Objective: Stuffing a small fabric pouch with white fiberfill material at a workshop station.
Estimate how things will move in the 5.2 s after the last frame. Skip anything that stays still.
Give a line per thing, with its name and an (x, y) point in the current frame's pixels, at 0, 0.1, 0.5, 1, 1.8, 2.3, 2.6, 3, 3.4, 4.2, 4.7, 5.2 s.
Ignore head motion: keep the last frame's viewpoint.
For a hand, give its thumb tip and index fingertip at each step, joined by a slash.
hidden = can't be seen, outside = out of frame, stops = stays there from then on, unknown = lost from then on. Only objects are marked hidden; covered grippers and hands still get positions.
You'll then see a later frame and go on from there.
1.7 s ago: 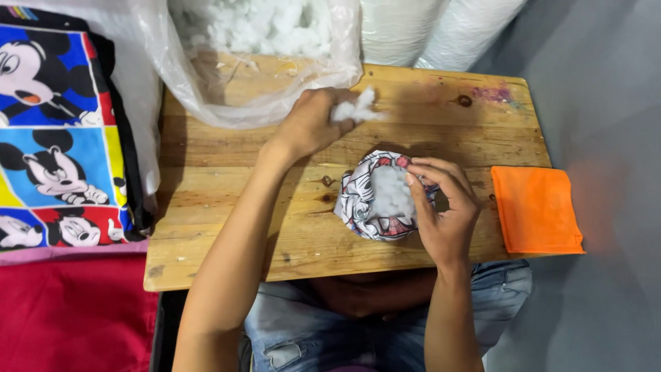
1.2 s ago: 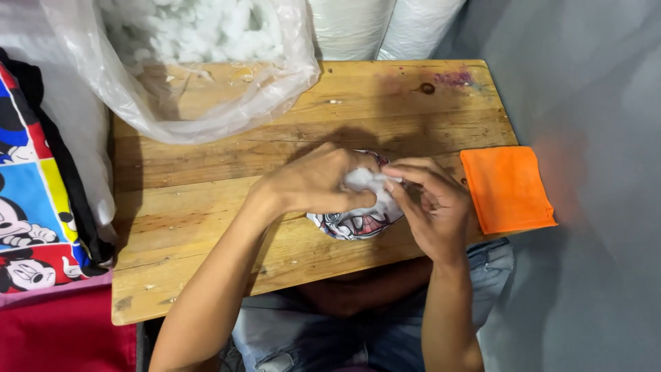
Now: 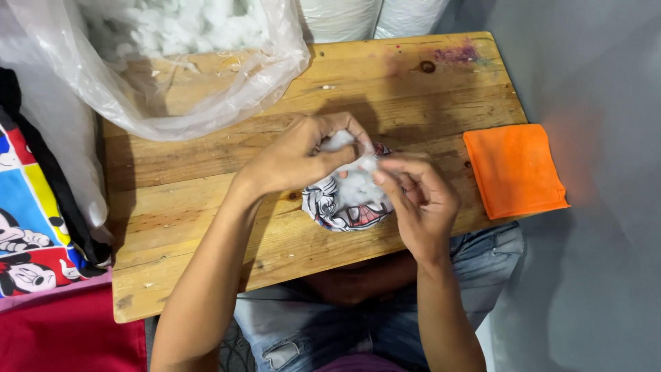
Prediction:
white fiberfill clump: (342, 144) (345, 143) (346, 140) (349, 146) (330, 110) (350, 131) (353, 133) (324, 102) (327, 104) (368, 135) (357, 123) (343, 132)
left hand: (361, 153)/(370, 152) (368, 157)/(375, 154) (357, 152)/(372, 140) (355, 156)/(366, 150) (358, 122)/(359, 111) (369, 143)/(380, 127) (373, 144)/(375, 141) (356, 97)/(354, 117) (352, 103)/(351, 120) (387, 138)/(374, 168) (385, 127)/(373, 142) (364, 130)/(367, 125)
right hand: (377, 177)/(384, 164) (385, 171)/(390, 164) (376, 173)/(393, 144) (384, 174)/(392, 163) (399, 167)/(395, 157) (396, 167)/(404, 148) (382, 158)/(388, 151) (400, 160)/(408, 154) (389, 170)/(383, 162) (374, 158)/(387, 144) (390, 165)/(397, 159) (378, 201)/(379, 194)

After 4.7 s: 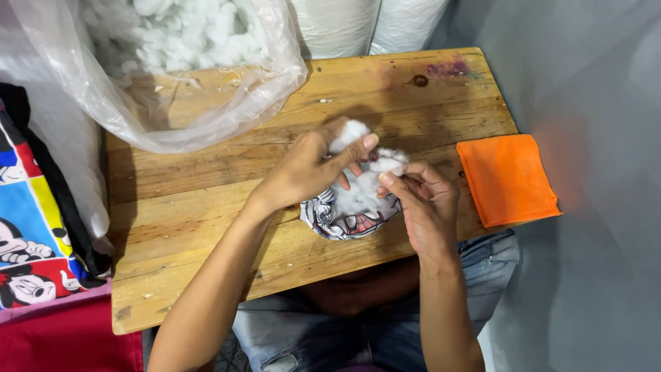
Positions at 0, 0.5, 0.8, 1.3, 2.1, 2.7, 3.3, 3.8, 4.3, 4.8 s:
white fiberfill clump: (352, 135) (339, 144) (341, 150) (342, 158) (331, 147) (319, 149) (335, 161) (316, 151) (316, 146) (334, 154)
left hand: (379, 139)/(368, 153) (359, 142)/(363, 137) (355, 157)/(359, 148) (349, 169)/(347, 161) (344, 155)/(352, 142) (345, 163)/(336, 151) (336, 184)/(323, 146) (331, 171)/(317, 153) (329, 166)/(319, 152) (359, 142)/(368, 142)
right hand: (386, 175)/(392, 169) (374, 209)/(375, 203) (411, 199)/(417, 191) (351, 183)/(357, 177) (379, 210)/(394, 209) (349, 179)/(353, 178) (369, 177)/(372, 172) (360, 183)/(359, 176) (339, 193)/(333, 194) (371, 187)/(386, 157)

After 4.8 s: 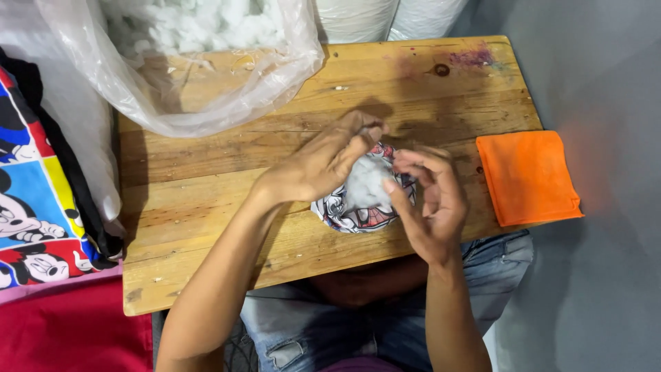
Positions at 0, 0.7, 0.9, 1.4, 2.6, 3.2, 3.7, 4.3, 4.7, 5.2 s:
white fiberfill clump: (348, 144) (377, 159) (385, 158) (394, 190) (360, 147) (399, 173) (405, 161) (397, 161) (386, 159) (391, 193)
left hand: (377, 133)/(385, 133) (386, 167)/(393, 150) (390, 172)/(393, 142) (357, 124)/(362, 117) (381, 166)/(392, 150) (410, 205)/(412, 151) (399, 174)/(411, 152) (394, 166)/(405, 150) (385, 158)/(391, 149) (382, 204)/(392, 189)
right hand: (386, 181)/(404, 150) (399, 177)/(405, 166) (393, 181)/(409, 152) (414, 197)/(422, 187) (428, 201)/(438, 190) (411, 166)/(418, 161) (409, 169)/(419, 156) (403, 173)/(412, 166) (403, 184)/(412, 176) (414, 169)/(422, 162)

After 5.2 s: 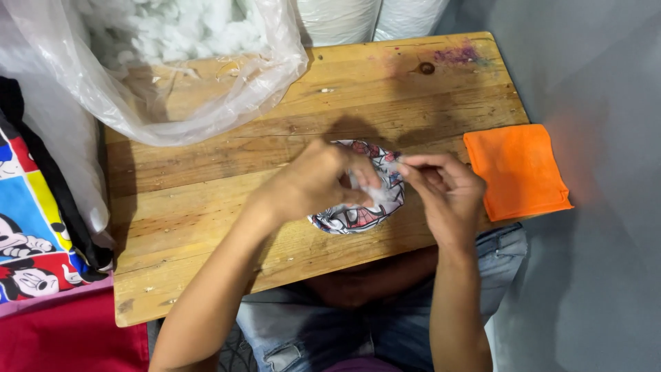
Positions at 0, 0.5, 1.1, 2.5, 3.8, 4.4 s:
white fiberfill clump: (378, 192) (366, 168) hidden hidden hidden hidden
left hand: (369, 204)/(379, 189) (363, 176)/(358, 169) (345, 143)/(339, 149) (347, 141)/(345, 145) (365, 192)/(374, 189) (331, 187)/(283, 171)
right hand: (399, 168)/(407, 161) (384, 168)/(369, 159) (371, 180)/(361, 179) (339, 204)/(331, 189) (403, 170)/(407, 170) (393, 177)/(409, 170)

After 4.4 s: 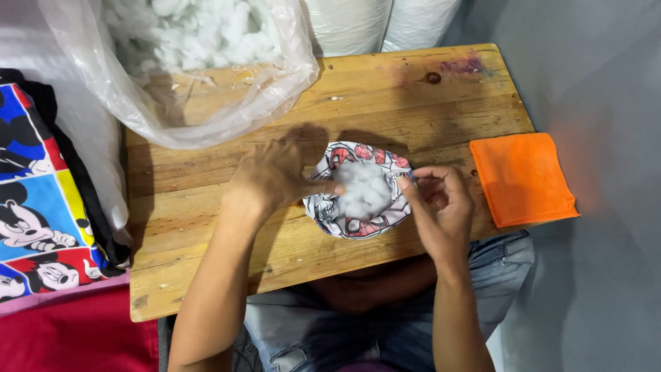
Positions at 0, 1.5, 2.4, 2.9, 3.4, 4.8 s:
white fiberfill clump: hidden hidden (196, 31) outside (354, 83) (339, 106)
left hand: (340, 190)/(294, 175) (246, 89)/(243, 104) (202, 38)/(200, 38) outside (351, 84)/(344, 62) (366, 111)/(351, 93)
right hand: (400, 181)/(416, 175) (358, 76)/(360, 74) (366, 72)/(369, 75) (368, 71)/(371, 74) (367, 101)/(364, 55) (360, 104)/(368, 88)

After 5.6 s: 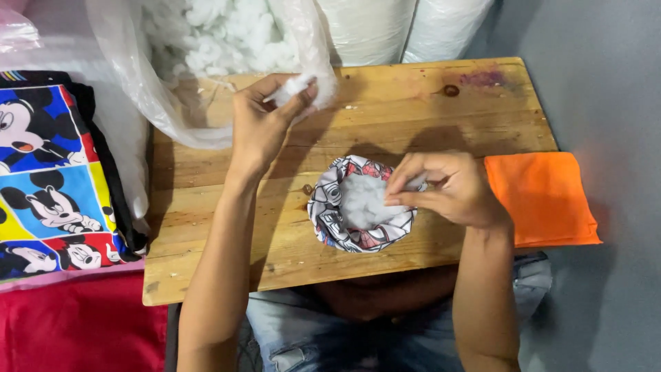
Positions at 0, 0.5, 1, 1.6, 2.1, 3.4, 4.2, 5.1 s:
white fiberfill clump: (303, 90) (339, 110) (343, 104) (341, 102) (366, 93) (276, 94) (323, 166) (359, 136)
left hand: (326, 90)/(316, 81) (349, 109)/(350, 92) (353, 120)/(345, 99) (354, 115)/(347, 94) (310, 100)/(317, 112) (297, 73)/(297, 83) (356, 189)/(345, 175) (348, 139)/(359, 119)
right hand: (391, 205)/(393, 193) (347, 120)/(352, 63) (356, 107)/(372, 102) (358, 106)/(374, 102) (377, 108)/(390, 97) (408, 179)/(405, 172) (391, 188)/(386, 181) (371, 151)/(373, 107)

